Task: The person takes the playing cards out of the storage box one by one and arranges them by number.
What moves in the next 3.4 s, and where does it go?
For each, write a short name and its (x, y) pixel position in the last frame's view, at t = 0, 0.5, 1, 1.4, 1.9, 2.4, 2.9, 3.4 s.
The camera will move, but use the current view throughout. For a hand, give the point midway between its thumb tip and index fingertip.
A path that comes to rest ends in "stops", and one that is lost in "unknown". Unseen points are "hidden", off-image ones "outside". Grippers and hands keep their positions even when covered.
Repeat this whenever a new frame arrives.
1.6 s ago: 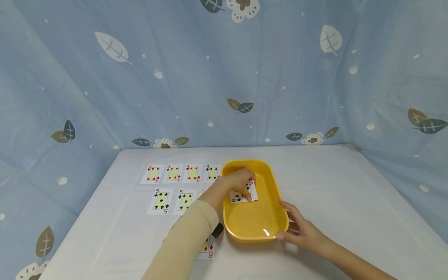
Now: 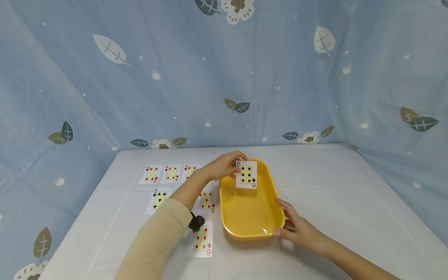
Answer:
six of spades playing card: (246, 174) (244, 171) (222, 181) (199, 187) (178, 212) (170, 228) (171, 237) hidden
left hand: (244, 166) (239, 163) (218, 170) (193, 177) (172, 201) (165, 218) (168, 228) unknown

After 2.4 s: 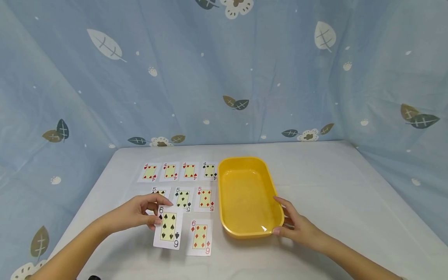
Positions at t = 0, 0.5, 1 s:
left hand: (163, 217) (166, 227) unknown

